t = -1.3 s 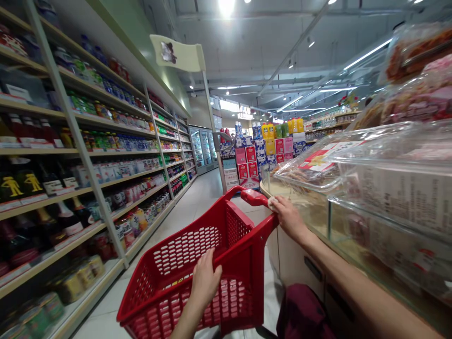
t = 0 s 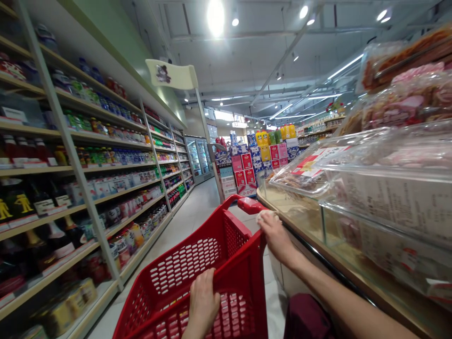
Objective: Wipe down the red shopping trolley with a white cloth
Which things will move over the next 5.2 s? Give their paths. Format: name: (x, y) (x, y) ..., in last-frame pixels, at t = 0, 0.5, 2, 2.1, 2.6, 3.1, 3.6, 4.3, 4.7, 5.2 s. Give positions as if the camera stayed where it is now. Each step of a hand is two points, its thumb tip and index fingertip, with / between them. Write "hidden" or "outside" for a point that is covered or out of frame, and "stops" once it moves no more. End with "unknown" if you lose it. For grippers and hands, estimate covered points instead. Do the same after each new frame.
white cloth: (263, 217) (272, 223) (243, 237) (267, 217) (264, 215) (256, 225) (251, 230) (238, 243) (220, 262) (195, 283)
red shopping trolley: (201, 281) (204, 277) (204, 274) (205, 276) (203, 275) (204, 277) (204, 275) (207, 275) (209, 275) (213, 274)
left hand: (210, 295)/(212, 270) (209, 295)/(212, 270) (203, 301)/(210, 273) (196, 304)/(203, 276) (194, 309)/(200, 280) (195, 313)/(200, 280) (196, 308)/(199, 280) (189, 316)/(197, 279) (179, 330)/(188, 286) outside/(166, 302)
right hand: (268, 231)/(256, 223) (276, 243)/(263, 230) (252, 246)/(239, 241) (265, 230)/(252, 224) (261, 232)/(250, 225) (257, 239)/(246, 231) (251, 241)/(241, 235) (245, 250)/(233, 243) (218, 273)/(210, 267) (196, 292)/(187, 287)

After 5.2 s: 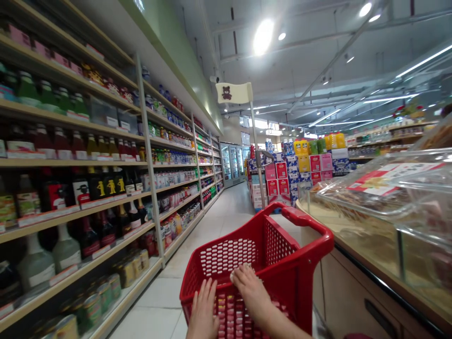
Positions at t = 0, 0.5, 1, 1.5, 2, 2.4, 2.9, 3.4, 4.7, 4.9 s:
white cloth: (239, 274) (243, 271) (260, 264) (284, 252) (278, 273) (230, 290) (193, 294) (231, 298) (253, 321) (245, 268)
red shopping trolley: (254, 271) (256, 277) (254, 276) (252, 277) (256, 276) (264, 273) (258, 274) (261, 270) (262, 277) (258, 274)
left hand: (208, 320)/(213, 283) (201, 323)/(205, 285) (201, 319)/(206, 284) (222, 316)/(225, 279) (220, 322)/(225, 280) (193, 329)/(193, 291) (184, 333)/(189, 293) (207, 321)/(210, 283) (220, 323)/(222, 283) (221, 325)/(223, 283)
right hand: (240, 283)/(232, 275) (243, 283)/(234, 274) (266, 273)/(255, 264) (290, 261)/(275, 250) (289, 294)/(275, 278) (240, 309)/(222, 300) (205, 324)/(189, 318) (242, 320)/(223, 314) (254, 330)/(242, 323) (257, 301)/(243, 291)

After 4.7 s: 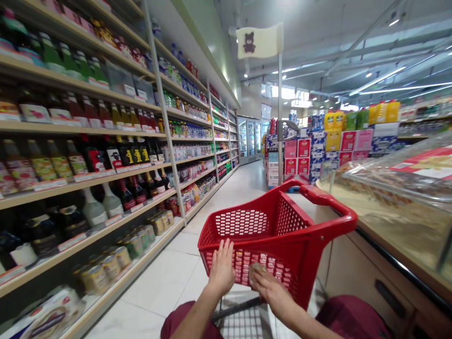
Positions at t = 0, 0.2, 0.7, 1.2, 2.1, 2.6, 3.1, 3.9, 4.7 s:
white cloth: (256, 274) (252, 234) (267, 235) (290, 263) (306, 254) hidden hidden (313, 217) (284, 229)
red shopping trolley: (268, 243) (265, 240) (261, 237) (260, 238) (264, 237) (266, 225) (268, 237) (258, 241) (259, 242)
left hand: (227, 270)/(231, 242) (228, 271)/(231, 242) (226, 269)/(231, 240) (236, 271)/(242, 240) (238, 271)/(240, 240) (243, 254)/(244, 239) (243, 273)/(242, 241) (236, 267)/(243, 239) (237, 270)/(243, 240)
right hand: (256, 280)/(246, 273) (261, 260)/(249, 251) (271, 261)/(261, 250) (294, 271)/(284, 259) (319, 273)/(304, 262) unknown

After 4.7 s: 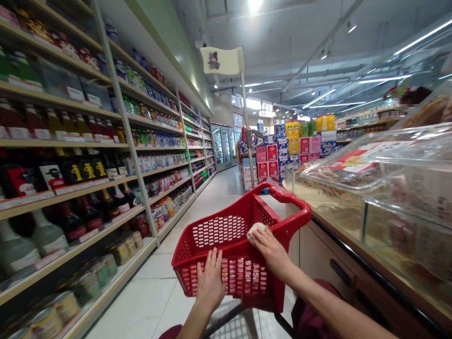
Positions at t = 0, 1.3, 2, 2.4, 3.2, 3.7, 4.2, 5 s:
white cloth: (256, 232) (275, 219) (270, 221) (282, 215) (235, 235) (210, 247) (196, 255) (198, 256)
red shopping trolley: (237, 249) hidden (232, 246) (235, 248) (240, 227) (235, 246) (239, 248) (241, 247)
right hand: (269, 240)/(255, 233) (288, 224)/(277, 217) (276, 230)/(265, 223) (285, 229)/(273, 218) unknown

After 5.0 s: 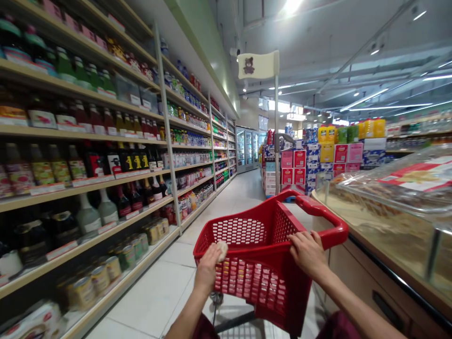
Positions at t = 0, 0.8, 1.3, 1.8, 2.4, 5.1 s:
white cloth: (221, 250) (201, 250) (198, 250) (225, 246) (206, 246) (333, 213)
red shopping trolley: (263, 250) (266, 253) (266, 250) (262, 250) (264, 251) (285, 211)
left hand: (212, 261)/(224, 249) (203, 256)/(211, 245) (203, 252)/(210, 243) (220, 250)/(225, 243) (219, 250)/(224, 240) unknown
right hand: (294, 242)/(288, 238) (291, 243)/(287, 238) (290, 243)/(286, 239) (288, 243)/(283, 238) (288, 245)/(284, 239) (314, 224)/(314, 217)

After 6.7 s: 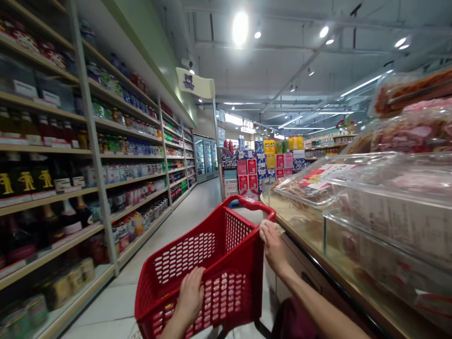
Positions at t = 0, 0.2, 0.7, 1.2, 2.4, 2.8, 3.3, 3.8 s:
white cloth: (270, 229) (258, 270) (243, 242) (170, 287) (224, 249) (226, 268) (261, 251) (268, 235)
red shopping trolley: (210, 268) (210, 270) (209, 267) (216, 270) (226, 254) (223, 262) (229, 261) (224, 261)
left hand: (196, 288)/(204, 271) (194, 289)/(203, 271) (189, 295)/(199, 273) outside/(147, 304) (187, 287)/(194, 262) (203, 286)/(204, 264) (228, 279)/(229, 264) (193, 298)/(198, 266)
right hand: (267, 250)/(260, 236) (263, 266)/(255, 254) (245, 264)/(237, 249) (174, 321)/(160, 312) (227, 269)/(216, 260) (233, 275)/(225, 263) (262, 258)/(253, 248) (272, 260)/(263, 248)

